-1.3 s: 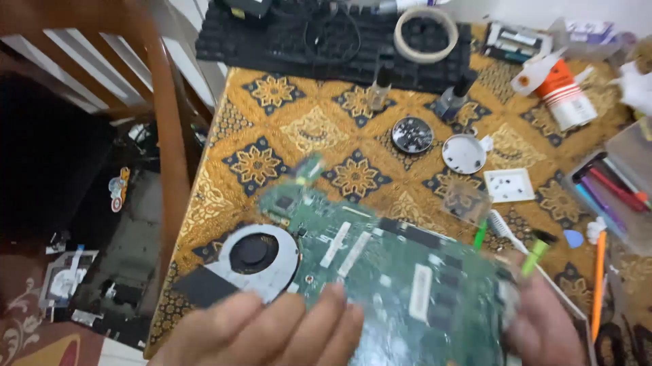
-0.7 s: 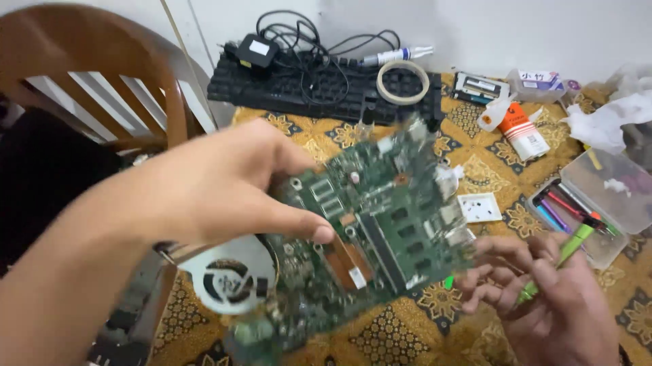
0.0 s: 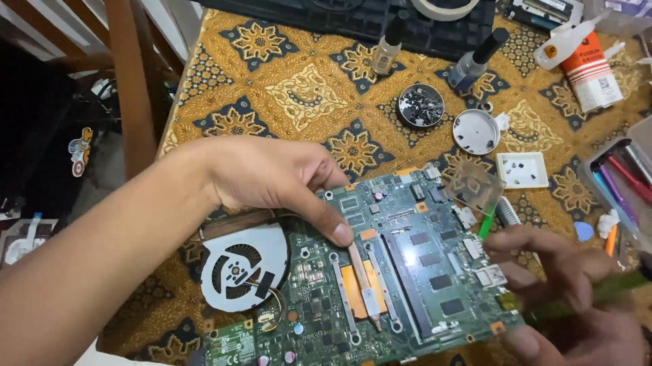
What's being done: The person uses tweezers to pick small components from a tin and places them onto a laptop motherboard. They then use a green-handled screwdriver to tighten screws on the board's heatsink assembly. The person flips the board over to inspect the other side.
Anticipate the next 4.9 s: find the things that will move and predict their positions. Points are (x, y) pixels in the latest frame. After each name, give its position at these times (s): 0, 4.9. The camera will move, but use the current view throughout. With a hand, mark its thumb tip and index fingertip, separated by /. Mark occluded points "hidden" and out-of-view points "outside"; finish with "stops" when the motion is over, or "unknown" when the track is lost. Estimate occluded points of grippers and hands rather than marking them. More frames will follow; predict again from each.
green laptop motherboard with fan: (341, 277) (324, 223)
left hand: (344, 242)/(323, 228) (411, 142)/(434, 79)

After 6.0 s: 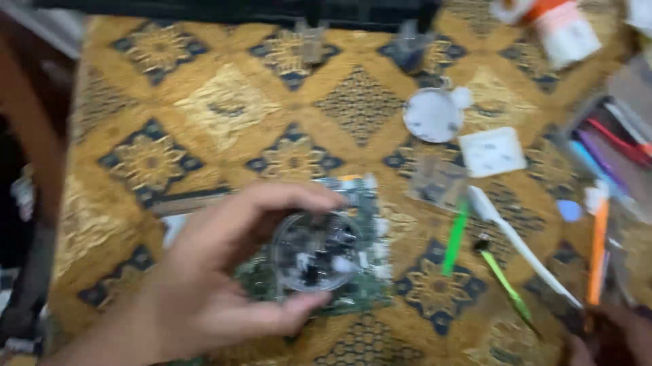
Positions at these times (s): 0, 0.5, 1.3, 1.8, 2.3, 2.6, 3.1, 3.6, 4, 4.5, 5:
round metal tin of screws: (316, 251) (274, 279) (320, 268) (334, 271) (333, 277) (332, 274) (335, 275) (346, 272) (354, 273) (333, 257) (335, 257)
metal tweezers: hidden hidden hidden hidden (454, 295) (446, 275) (452, 276) (461, 256) (480, 251) (448, 269) (417, 287)
left hand: (321, 303)/(327, 206) (257, 339)/(306, 228) (336, 283)/(317, 238) (308, 240)/(315, 225) (305, 251)/(325, 219) (307, 252)/(326, 219) (296, 258)/(329, 218) (323, 271)/(342, 223) (294, 273)/(350, 216) (307, 283)/(345, 206) (303, 281)/(348, 205)

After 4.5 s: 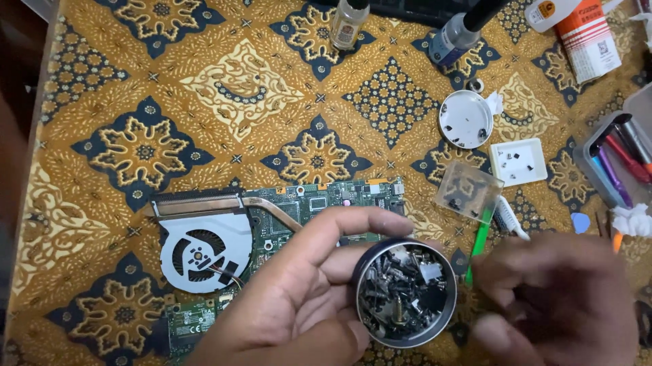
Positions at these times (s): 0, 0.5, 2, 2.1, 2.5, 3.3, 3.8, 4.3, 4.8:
round metal tin of screws: (404, 294) (413, 297) (417, 291) (409, 294) (406, 298) (411, 299) (406, 297) (365, 256) (320, 200)
metal tweezers: (494, 293) (461, 312) hidden (449, 319) (438, 325) (422, 309) (444, 325) (490, 303) (451, 291)
left hand: (377, 326)/(411, 231) (384, 329)/(416, 231) (412, 307)/(412, 232) (407, 327)/(404, 232) (413, 356)/(399, 235) (420, 355)/(410, 244) (408, 355)/(402, 245) (383, 335)/(365, 204) (331, 266)/(317, 166)
right hand: (477, 320)/(509, 270) (480, 320)/(466, 290) unknown

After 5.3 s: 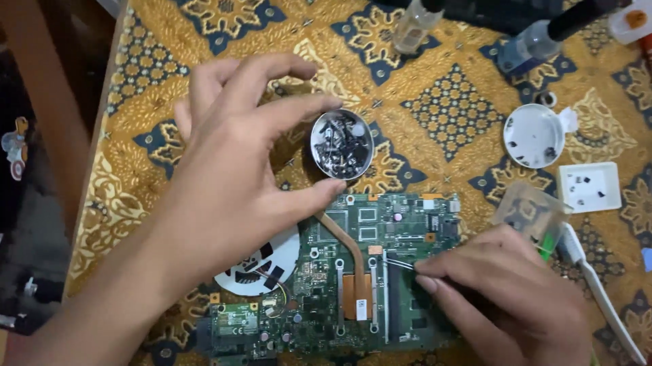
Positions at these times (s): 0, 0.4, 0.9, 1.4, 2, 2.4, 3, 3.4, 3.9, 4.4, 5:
metal tweezers: (410, 265) (410, 274) (463, 339) (444, 323) (408, 275) (401, 266) (404, 291) (399, 334) (398, 330) (391, 339) (392, 337)
left hand: (347, 190)/(340, 102) (367, 264)/(378, 203) (428, 365)/(436, 336) (424, 337)/(405, 326) (340, 236)/(352, 210) (342, 233)/(351, 212) (345, 258)/(350, 244) (350, 302)/(338, 294) (349, 298)/(329, 288) (345, 290)/(322, 286) (343, 286)/(311, 287)
right hand: (420, 276)/(415, 274) (422, 288)/(420, 283) (489, 329)/(466, 316) (482, 329)/(456, 309) (428, 288)/(423, 277) (423, 277)/(416, 270) (434, 303)/(421, 294) (426, 354)/(409, 334) (425, 347)/(412, 328) (403, 348)/(404, 353) (406, 348)/(403, 347)

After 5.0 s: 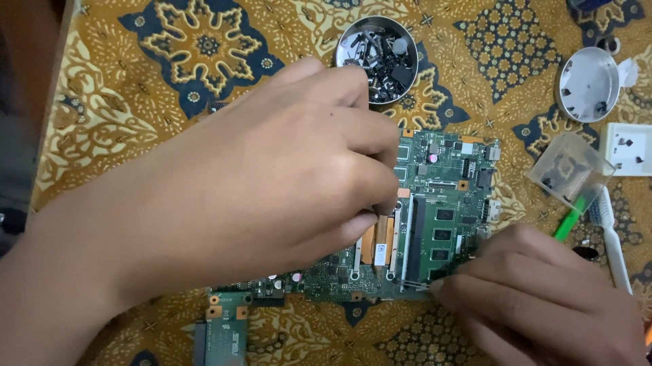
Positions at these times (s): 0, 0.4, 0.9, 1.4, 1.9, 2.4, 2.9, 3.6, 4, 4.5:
round metal tin of screws: (376, 60) (376, 60) (376, 60) (376, 60) (376, 60) (447, 134) (464, 254) (481, 276) (558, 279) (528, 261)
metal tweezers: (420, 286) (508, 204) (536, 147) (562, 246) (513, 282) (616, 246) (541, 251) (557, 273) (554, 285) (529, 283)
left hand: (371, 228)/(335, 226) (347, 188)/(374, 193) (399, 182)/(334, 224) (359, 222)/(372, 203) (387, 107)/outside (470, 185)/(522, 33) (526, 228)/(529, 207) outside/(599, 202) outside/(605, 197) (576, 327)/(579, 276)
right hand: (437, 298)/(430, 297) (537, 231)/(525, 206) (540, 164)/(551, 157) (555, 267)/(550, 270) (520, 300)/(518, 288) (590, 258)/(588, 223) (494, 271)/(475, 247) (512, 280)/(472, 266) (565, 293)/(498, 245) (533, 304)/(501, 260)

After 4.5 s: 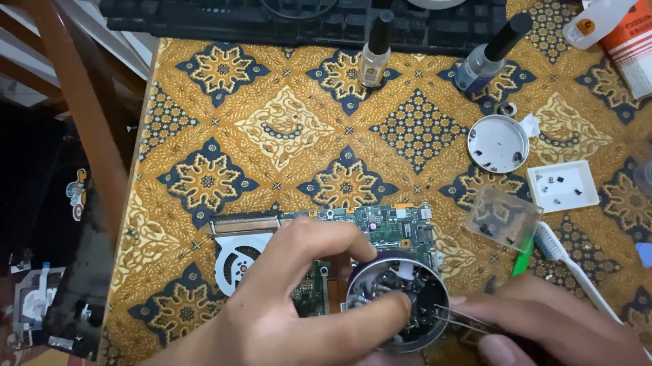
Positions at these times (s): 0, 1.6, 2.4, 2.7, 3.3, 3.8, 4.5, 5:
round metal tin of screws: (397, 304) (405, 304) (406, 313) (403, 315) (399, 306) (410, 321) (411, 323) (414, 324)
metal tweezers: (474, 323) (467, 335) (503, 354) (511, 346) (521, 282) (543, 284) (555, 287) (560, 289)
left hand: (405, 348)/(396, 311) (402, 333)/(388, 285) outside/(380, 278) outside/(377, 285) (420, 333)/(383, 266) (396, 350)/(393, 270) (393, 343)/(410, 293) (418, 306)/(407, 285)
right hand: (481, 343)/(446, 305) (481, 343)/(482, 329) outside/(517, 352) (537, 362)/(520, 340) (449, 324)/(495, 331) (499, 298)/(525, 335) (515, 309)/(528, 350) (515, 313)/(531, 345)

